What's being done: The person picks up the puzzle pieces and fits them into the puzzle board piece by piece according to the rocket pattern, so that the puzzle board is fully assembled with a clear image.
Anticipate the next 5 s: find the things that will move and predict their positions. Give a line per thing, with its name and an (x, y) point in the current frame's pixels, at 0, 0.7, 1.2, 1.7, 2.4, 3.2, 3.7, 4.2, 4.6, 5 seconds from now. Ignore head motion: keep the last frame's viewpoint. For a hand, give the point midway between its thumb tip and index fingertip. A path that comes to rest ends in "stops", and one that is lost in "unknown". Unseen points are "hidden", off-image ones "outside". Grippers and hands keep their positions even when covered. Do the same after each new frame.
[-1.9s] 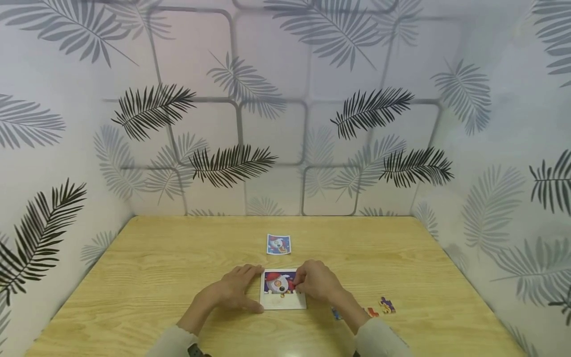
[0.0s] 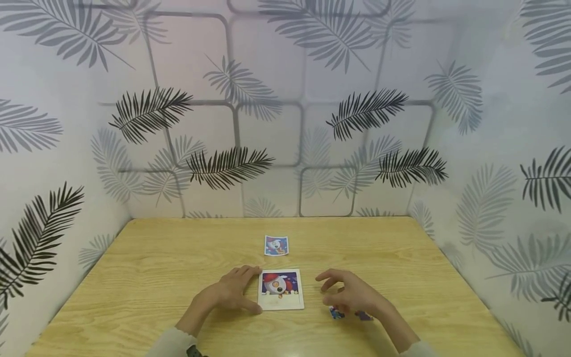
blue and red puzzle piece: (336, 312) (336, 312) (335, 312) (335, 311) (333, 305) (315, 293) (297, 293) (283, 291) (274, 292) (268, 299)
right hand: (318, 280) (336, 296) (336, 299) (337, 298) (329, 292) (313, 277) (299, 278) (287, 278) (280, 281) (274, 284)

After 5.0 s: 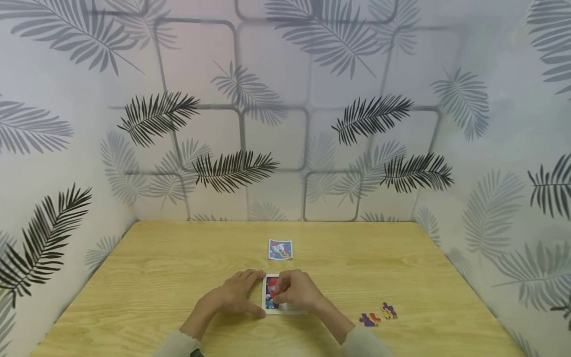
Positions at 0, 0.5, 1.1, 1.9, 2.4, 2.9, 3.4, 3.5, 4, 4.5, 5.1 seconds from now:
right hand: (278, 288) (277, 291) (276, 292) (276, 294) (285, 288) (301, 282) (321, 280) (324, 281) (345, 289) (355, 296) (362, 308)

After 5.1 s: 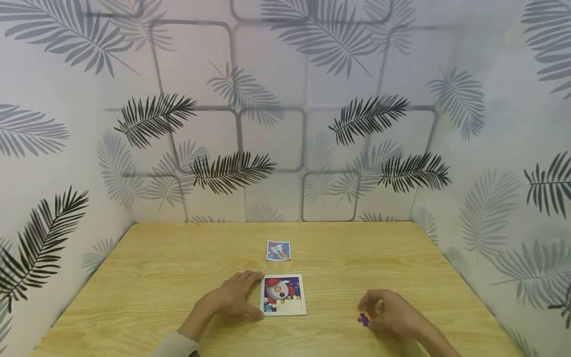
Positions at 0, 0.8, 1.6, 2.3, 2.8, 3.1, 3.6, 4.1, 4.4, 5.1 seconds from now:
purple and red puzzle piece: (365, 319) (363, 317) (349, 297) (334, 283) (316, 279) (305, 279) (290, 291) (281, 302) stops
right hand: (360, 308) (356, 307) (345, 285) (331, 271) (316, 271) (307, 270) (293, 280) (285, 291) stops

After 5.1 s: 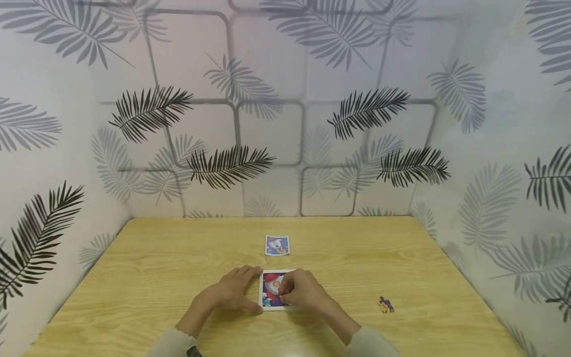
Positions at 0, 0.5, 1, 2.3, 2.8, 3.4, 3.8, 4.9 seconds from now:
right hand: (283, 288) (284, 289) (285, 289) (336, 272) (353, 273) (370, 281) (381, 295) (373, 292)

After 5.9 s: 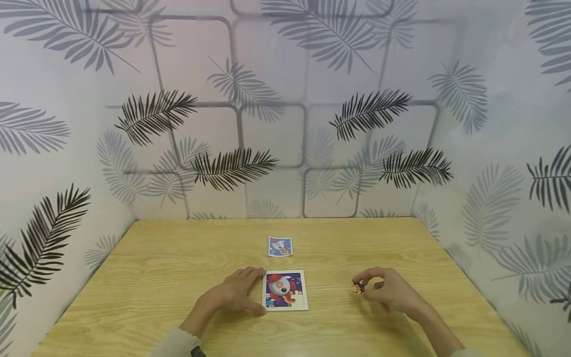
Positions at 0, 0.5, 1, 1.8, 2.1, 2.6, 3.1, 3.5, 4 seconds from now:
purple and yellow puzzle piece: (359, 287) (340, 286) (321, 289) (297, 299) stops
right hand: (353, 280) (335, 280) (318, 282) (300, 291) stops

